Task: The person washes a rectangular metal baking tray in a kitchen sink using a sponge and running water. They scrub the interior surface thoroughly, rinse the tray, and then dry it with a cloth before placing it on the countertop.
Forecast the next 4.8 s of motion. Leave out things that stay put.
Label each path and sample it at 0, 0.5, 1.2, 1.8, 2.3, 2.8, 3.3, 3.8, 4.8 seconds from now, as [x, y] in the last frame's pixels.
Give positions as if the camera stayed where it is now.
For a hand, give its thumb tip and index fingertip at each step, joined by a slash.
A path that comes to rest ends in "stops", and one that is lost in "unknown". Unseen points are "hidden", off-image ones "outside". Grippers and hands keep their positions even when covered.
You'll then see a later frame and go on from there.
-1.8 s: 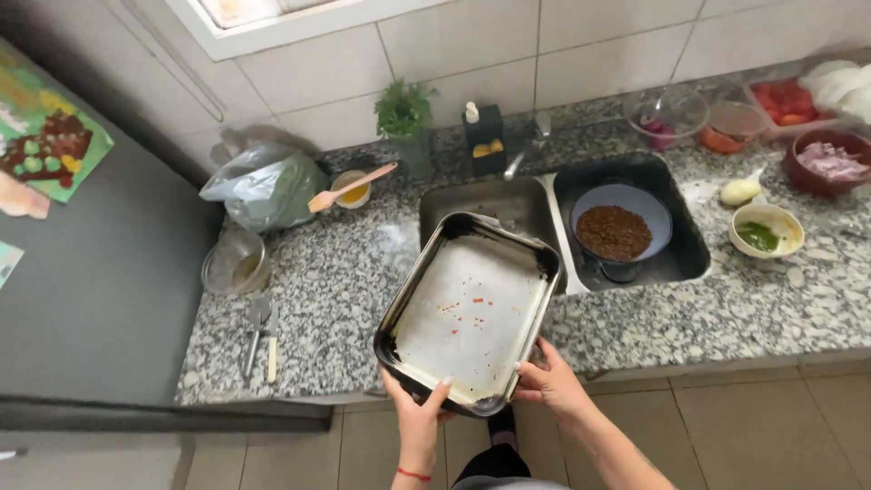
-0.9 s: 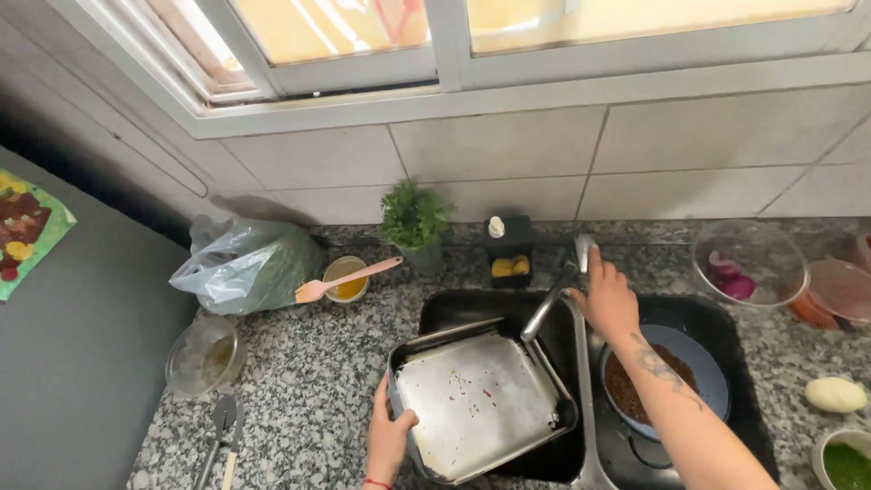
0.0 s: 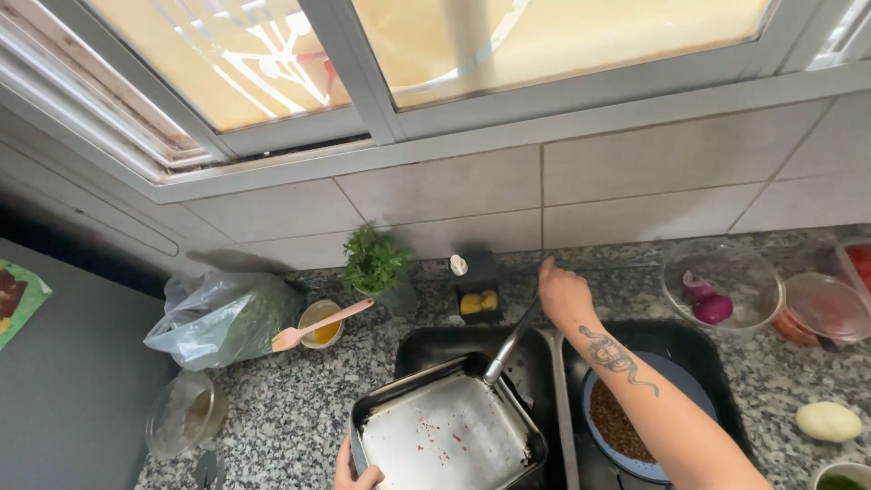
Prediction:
rectangular metal baking tray: [446, 433] [438, 454] [402, 467] [391, 457] [386, 457] [380, 464] [386, 466] [416, 468] [424, 435]
yellow sponge: [478, 302] [478, 302] [485, 280] hidden hidden hidden [483, 317] stops
steel wool scourer: hidden hidden hidden hidden [469, 302] [463, 296] [472, 296] [540, 288] [465, 417]
left hand: [380, 465]/[352, 439] [369, 482]/[339, 449] outside/[311, 466] outside/[305, 455] outside/[301, 452] outside/[295, 454] outside/[304, 474] outside/[333, 475] [385, 488]/[356, 449]
right hand: [557, 288]/[550, 259] [558, 287]/[549, 255] [511, 278]/[511, 273] [489, 307]/[499, 310] [478, 295]/[485, 298] [479, 282]/[456, 260] [488, 285]/[493, 258] [544, 286]/[562, 294] [470, 431]/[461, 417]

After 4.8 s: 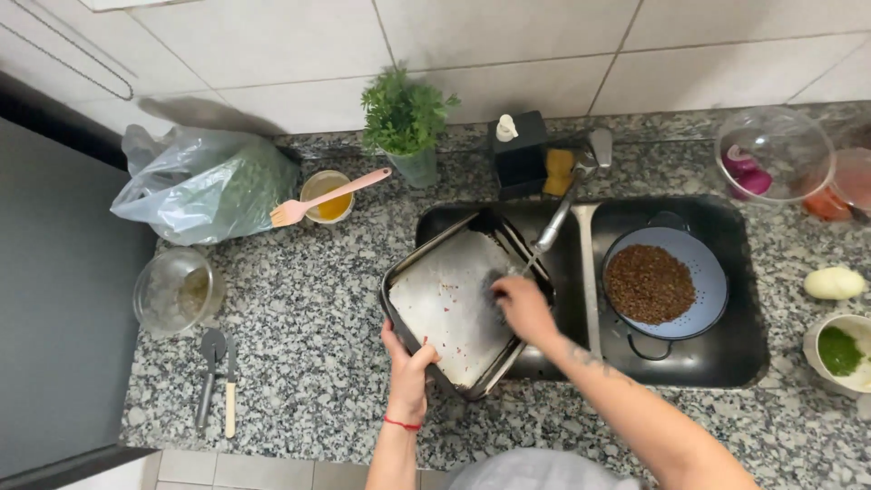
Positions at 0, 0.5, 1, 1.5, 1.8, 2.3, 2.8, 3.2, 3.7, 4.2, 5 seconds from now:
rectangular metal baking tray: [465, 302] [476, 311] [475, 318] [481, 317] [482, 323] [486, 324] [500, 324] [488, 326] [474, 322] [489, 324] [501, 330]
steel wool scourer: [495, 287] [432, 298] [486, 271] [463, 275] [476, 281] [467, 301] [456, 283] [432, 295] [478, 287] [470, 307] [443, 294]
left hand: [433, 350]/[390, 318] [438, 364]/[395, 321] [439, 373]/[403, 326] [447, 369]/[408, 325] [444, 374]/[414, 334] [445, 375]/[414, 334] [459, 372]/[430, 332] [450, 372]/[420, 334] [434, 372]/[399, 331] [445, 369]/[414, 332] [458, 369]/[424, 321]
right hand: [502, 300]/[491, 288] [432, 318]/[427, 309] [486, 275]/[483, 267] [461, 277]/[462, 272] [475, 285]/[476, 283] [468, 307]/[466, 305] [459, 292]/[455, 285] [435, 308]/[432, 302] [478, 292]/[476, 287] [472, 314]/[467, 318] [455, 295]/[450, 299]

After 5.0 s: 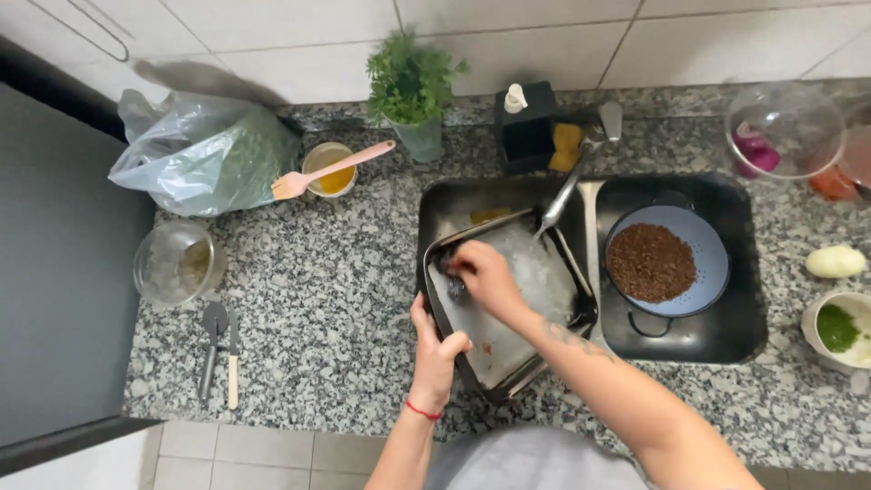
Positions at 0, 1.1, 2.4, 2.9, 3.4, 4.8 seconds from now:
rectangular metal baking tray: [508, 302] [487, 291] [481, 285] [481, 287] [479, 297] [458, 281]
steel wool scourer: [449, 267] [440, 278] [465, 277] [468, 276] [490, 245] [434, 271]
left hand: [464, 339]/[430, 293] [443, 332]/[412, 294] [444, 344]/[404, 307] [449, 344]/[410, 304] [449, 353]/[407, 312] [428, 324]/[384, 293]
right hand: [461, 268]/[456, 271] [440, 278]/[438, 274] [463, 276]/[463, 280] [468, 271]/[469, 279] [491, 240]/[489, 239] [436, 274]/[434, 271]

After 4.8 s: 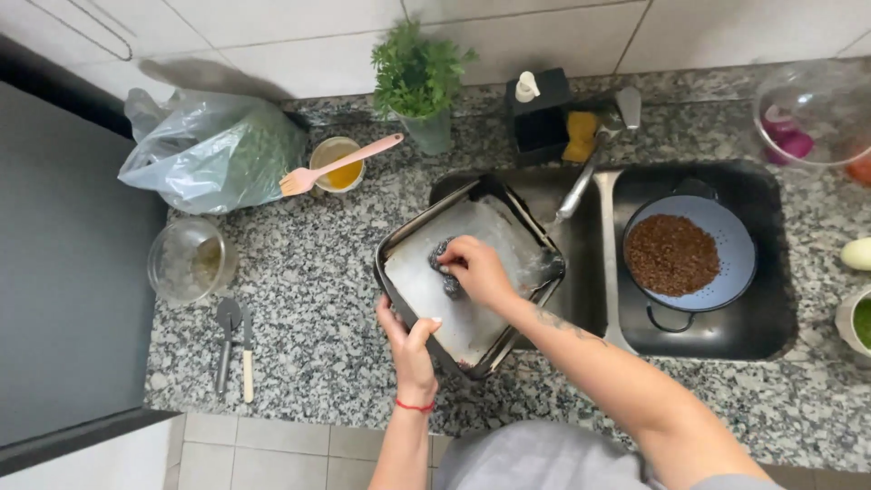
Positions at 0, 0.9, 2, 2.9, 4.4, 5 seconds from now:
rectangular metal baking tray: [468, 275] [444, 272] [373, 276] [357, 276] [378, 277] [373, 282]
steel wool scourer: [444, 264] [439, 327] [396, 291] [385, 233] [334, 316] [379, 320]
left hand: [437, 319]/[393, 288] [413, 321]/[373, 285] [302, 308]/[297, 287] [284, 287]/[267, 253] [301, 273]/[290, 248] [296, 273]/[288, 248]
right hand: [446, 267]/[444, 265] [452, 338]/[454, 346] [400, 304]/[392, 291] [384, 249]/[377, 240] [337, 315]/[334, 322] [384, 324]/[382, 331]

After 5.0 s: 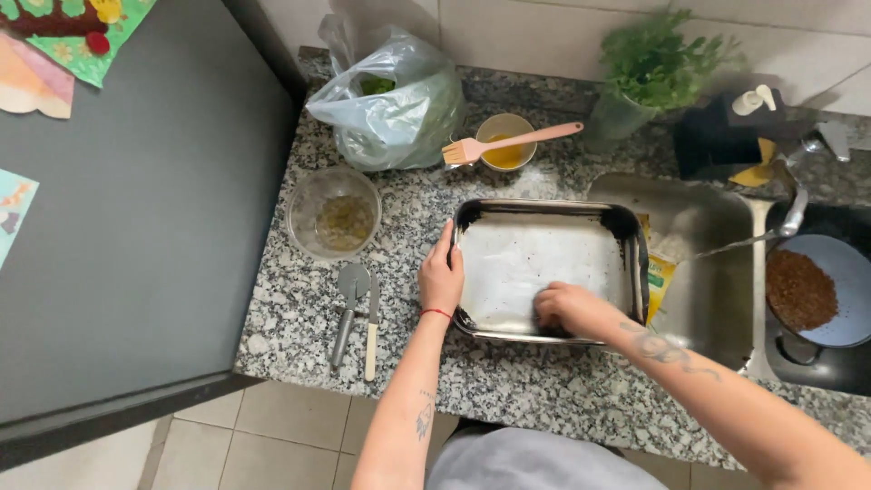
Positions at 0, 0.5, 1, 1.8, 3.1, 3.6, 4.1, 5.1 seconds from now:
steel wool scourer: [546, 312] [475, 263] [475, 297] [581, 312] [551, 251] [519, 268] [531, 248] [526, 252]
right hand: [551, 317]/[549, 324] [473, 259]/[475, 261] [479, 294]/[477, 296] [582, 322]/[585, 326] [546, 244]/[552, 244] [516, 269]/[512, 269] [528, 248]/[529, 252] [525, 248]/[529, 251]

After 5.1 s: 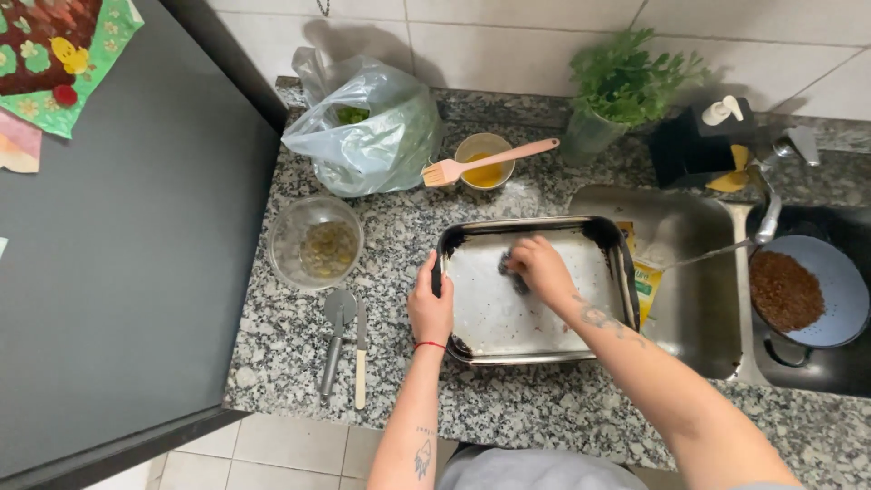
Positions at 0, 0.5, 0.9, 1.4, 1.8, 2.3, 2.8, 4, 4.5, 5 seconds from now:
rectangular metal baking tray: [536, 290] [538, 294] [539, 295] [537, 291] [540, 295] [541, 296] [525, 312] [545, 283] [546, 287] [550, 291]
steel wool scourer: [513, 269] [506, 278] [511, 277] [505, 243] [492, 251] [492, 263] [532, 244] [498, 253] [489, 288] [495, 297]
left hand: [444, 278]/[435, 254] [446, 279]/[437, 254] [448, 278]/[438, 253] [446, 277]/[438, 252] [448, 278]/[440, 255] [448, 282]/[438, 258] [448, 355]/[414, 324] [467, 293]/[468, 266] [470, 298]/[469, 270] [473, 301]/[474, 273]
right hand: [511, 266]/[516, 269] [506, 274]/[515, 278] [510, 273]/[515, 278] [507, 262]/[498, 258] [490, 269]/[476, 258] [489, 281]/[476, 273] [520, 262]/[514, 255] [496, 272]/[488, 267] [487, 304]/[481, 303] [498, 296]/[497, 302]

